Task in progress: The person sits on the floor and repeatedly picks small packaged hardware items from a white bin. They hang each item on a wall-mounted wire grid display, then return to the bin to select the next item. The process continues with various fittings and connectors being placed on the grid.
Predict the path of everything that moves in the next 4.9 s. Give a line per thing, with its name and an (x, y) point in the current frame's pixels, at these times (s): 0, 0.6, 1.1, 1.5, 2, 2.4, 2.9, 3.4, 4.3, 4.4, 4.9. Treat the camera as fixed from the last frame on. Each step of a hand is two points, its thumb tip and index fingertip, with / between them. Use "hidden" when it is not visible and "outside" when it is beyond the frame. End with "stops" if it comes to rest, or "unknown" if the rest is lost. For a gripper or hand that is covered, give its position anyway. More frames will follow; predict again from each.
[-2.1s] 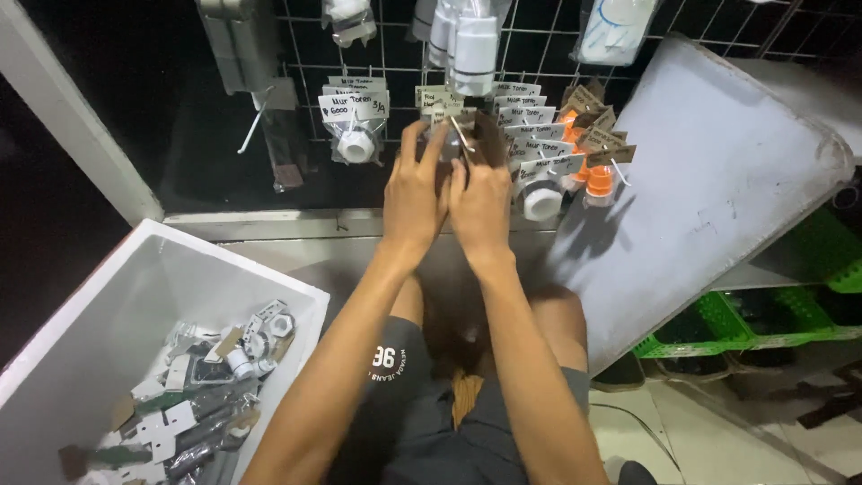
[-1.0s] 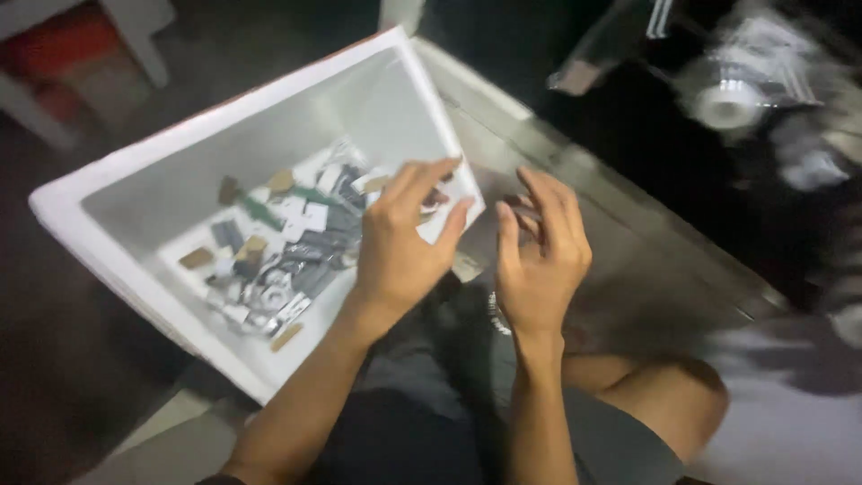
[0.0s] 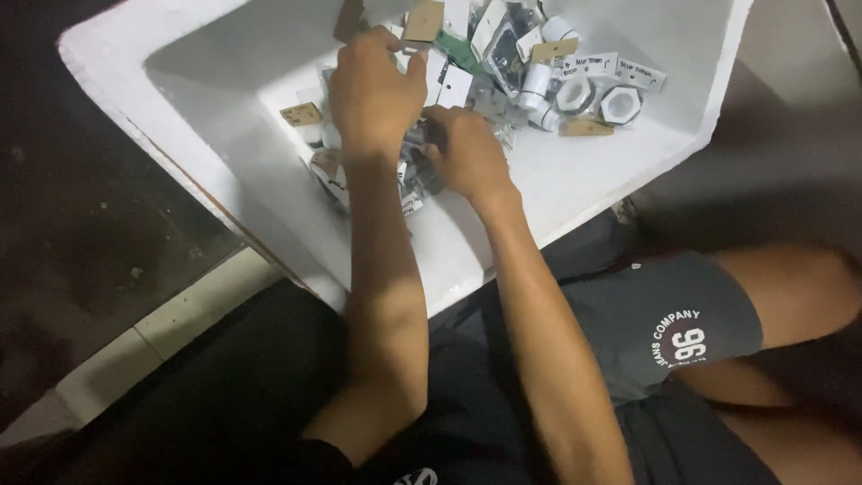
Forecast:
bagged grey fittings with white header card: hidden hidden (492, 103) (479, 127) (492, 118) (506, 107) (595, 121) outside outside outside outside
bagged grey fittings with white header card: (444, 110) (444, 110) (444, 110) (490, 69) (492, 78) (479, 56) (672, 91) hidden hidden hidden hidden
left hand: (415, 59)/(396, 51) (416, 66)/(413, 56) (440, 41)/(434, 32) (480, 62)/(460, 51) (469, 56)/(468, 48) (448, 24)/(448, 20) (563, 23)/(554, 13) outside outside outside outside
right hand: (435, 154)/(424, 116) (443, 137)/(453, 58) (469, 106)/(484, 98) (494, 87)/(476, 80) (508, 83)/(479, 73) (572, 78)/(511, 52) (669, 109)/(615, 64) outside outside outside outside

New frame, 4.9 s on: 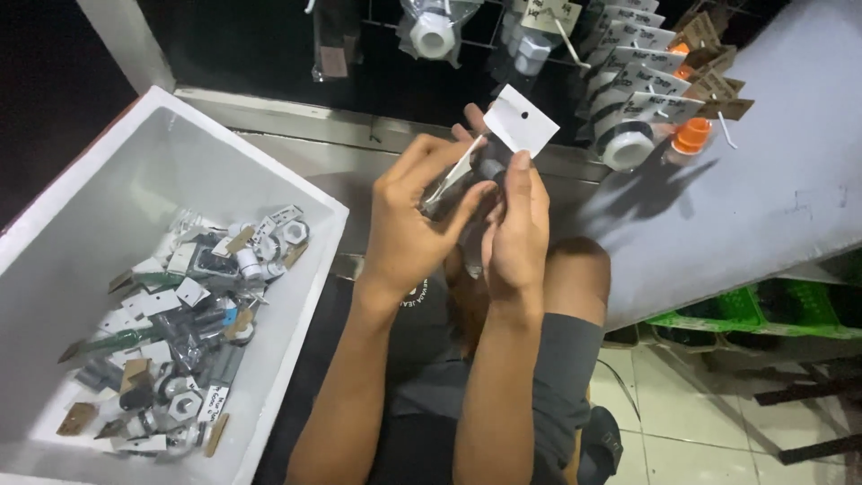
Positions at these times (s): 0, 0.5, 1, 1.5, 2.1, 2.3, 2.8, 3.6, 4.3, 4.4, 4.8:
bagged grey fittings with white header card: (501, 155) (412, 161) (403, 157) (420, 148) (383, 127) (379, 129) (378, 132) (386, 137) (393, 145) (397, 149) (395, 161)
bagged grey fittings with white header card: (451, 182) (356, 173) (350, 177) (357, 194) (333, 186) (330, 185) (323, 188) (331, 190) (333, 193) stops
left hand: (486, 193)/(485, 144) (406, 168)/(389, 145) (400, 167)/(353, 157) (410, 193)/(389, 174) (388, 173)/(367, 167) (383, 172)/(364, 167) (376, 168)/(359, 161) (383, 174)/(365, 163) (384, 173)/(368, 157) (391, 175)/(372, 159) (388, 180)/(370, 165)
right hand: (526, 157)/(476, 123) (443, 197)/(443, 159) (431, 194)/(427, 174) (422, 177)/(426, 166) (389, 205)/(397, 183) (388, 206)/(396, 187) (390, 196)/(397, 188) (396, 193)/(403, 179) (398, 192)/(407, 183) (403, 185)/(408, 181) (397, 189)/(400, 181)

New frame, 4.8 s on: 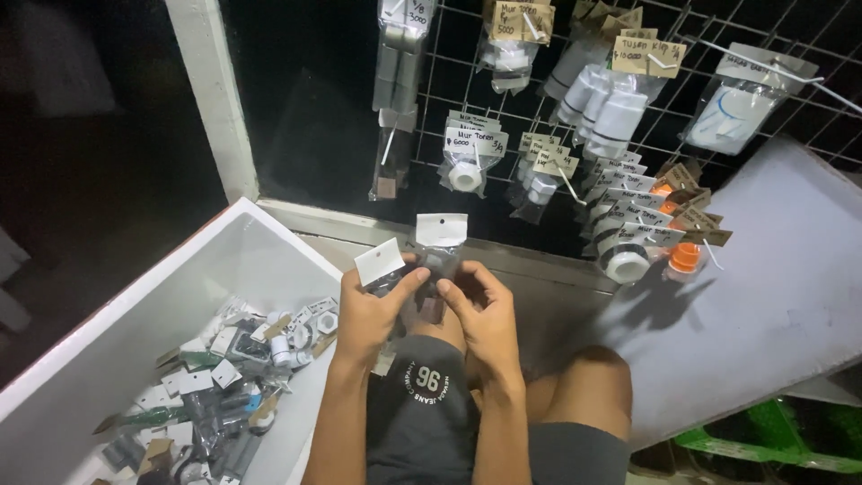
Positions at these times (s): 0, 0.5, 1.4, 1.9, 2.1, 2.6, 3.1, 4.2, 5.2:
bagged grey fittings with white header card: (436, 260) (442, 271) (426, 293) (430, 225) (395, 212) (373, 214) (383, 214) (377, 157) (377, 157)
bagged grey fittings with white header card: (385, 284) (395, 288) (395, 269) (405, 196) (371, 179) (344, 181) (360, 175) (374, 188) (406, 233)
left hand: (430, 274)/(417, 262) (443, 281)/(428, 268) (446, 262)/(432, 272) (444, 185)/(445, 182) (410, 170)/(409, 177) (386, 158)/(384, 181) (398, 159)/(395, 173) (401, 186)/(391, 162) (424, 253)/(421, 223)
right hand: (437, 282)/(439, 275) (446, 277)/(451, 267) (451, 259)/(454, 249) (468, 186)/(473, 178) (431, 164)/(434, 159) (411, 163)/(412, 167) (423, 159)/(421, 165) (398, 184)/(400, 156) (422, 233)/(425, 214)

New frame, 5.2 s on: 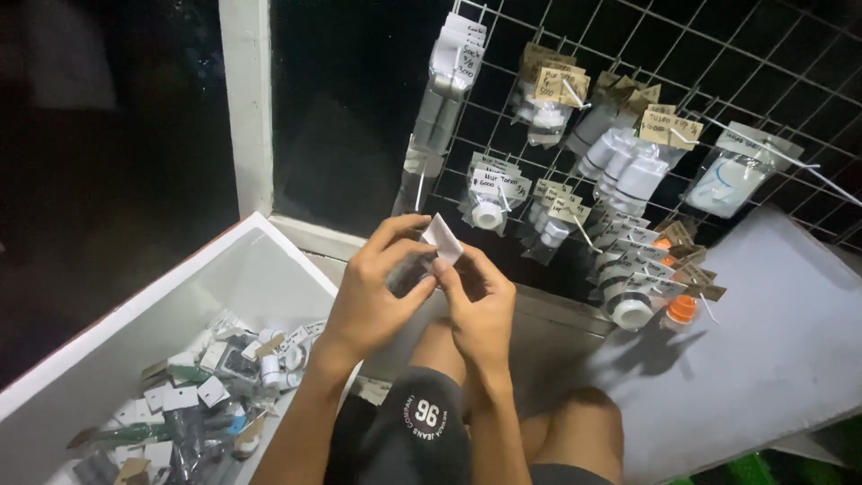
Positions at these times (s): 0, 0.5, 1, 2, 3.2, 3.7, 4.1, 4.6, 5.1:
bagged grey fittings with white header card: (420, 261) (421, 294) (442, 264) (442, 263) (409, 290) (401, 307) (405, 304) (401, 298) (403, 284)
left hand: (437, 282)/(438, 254) (424, 261)/(426, 253) (425, 310)/(418, 309) (414, 315)/(407, 308) (409, 291)/(405, 277) (401, 293)/(402, 281) (403, 289)/(385, 277) (405, 284)/(405, 277) (405, 276)/(410, 262)
right hand: (434, 263)/(438, 245) (444, 265)/(443, 259) (453, 255)/(456, 254) (443, 269)/(450, 272) (429, 285)/(434, 281) (424, 290)/(435, 284) (429, 289)/(429, 289) (424, 293)/(419, 281) (423, 278)/(420, 270)

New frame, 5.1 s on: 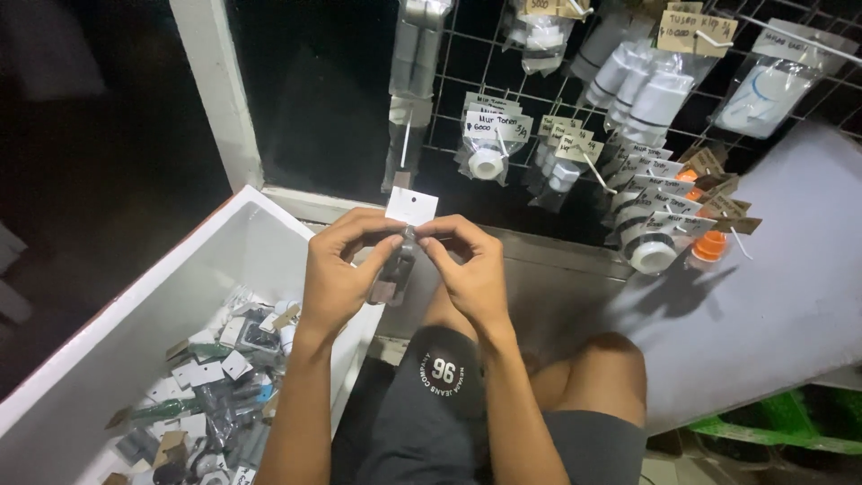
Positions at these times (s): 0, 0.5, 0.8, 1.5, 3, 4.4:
bagged grey fittings with white header card: (400, 249) (400, 204) (397, 216) (395, 220) (405, 144) (395, 184)
left hand: (400, 240)/(403, 226) (396, 197)/(394, 180) (392, 206)/(389, 187) (386, 209)/(381, 171) (392, 178)/(391, 120) (264, 313)/(231, 273)
right hand: (422, 240)/(417, 232) (414, 195)/(412, 181) (410, 196)/(409, 179) (407, 200)/(407, 171) (400, 196)/(401, 164) (318, 302)/(308, 258)

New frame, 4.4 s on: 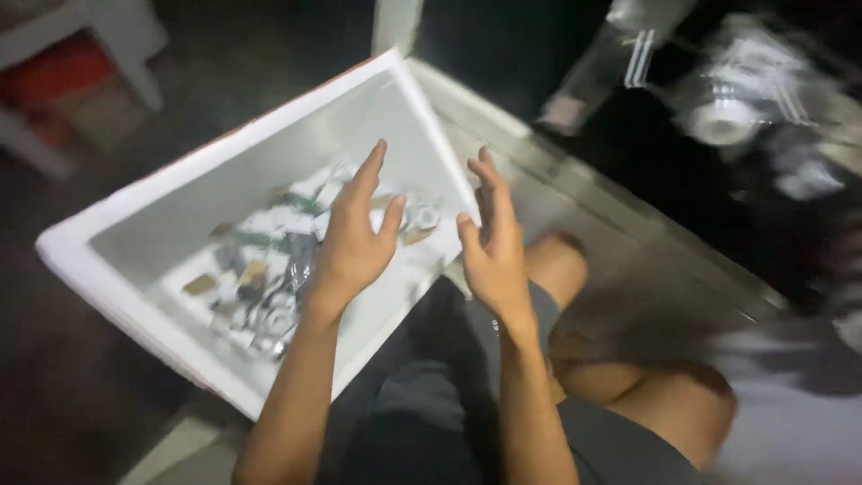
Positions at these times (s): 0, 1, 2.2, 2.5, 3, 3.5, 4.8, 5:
bagged grey connectors with white header card: hidden (327, 249) (335, 213) (322, 205) (319, 202) (405, 220) (572, 260) (570, 274)
left hand: (398, 200)/(380, 143) (335, 269)/(317, 233) (338, 221)/(328, 214) (324, 209)/(311, 197) (321, 199)/(309, 196) (410, 225)/(398, 212) (574, 276)/(571, 254) (574, 284)/(569, 260)
right hand: (461, 214)/(469, 161) (342, 297)/(341, 281) (336, 250)/(345, 245) (339, 288)/(328, 270) (345, 258)/(347, 240) (437, 206)/(436, 190) (599, 248)/(610, 240) (601, 238)/(658, 227)

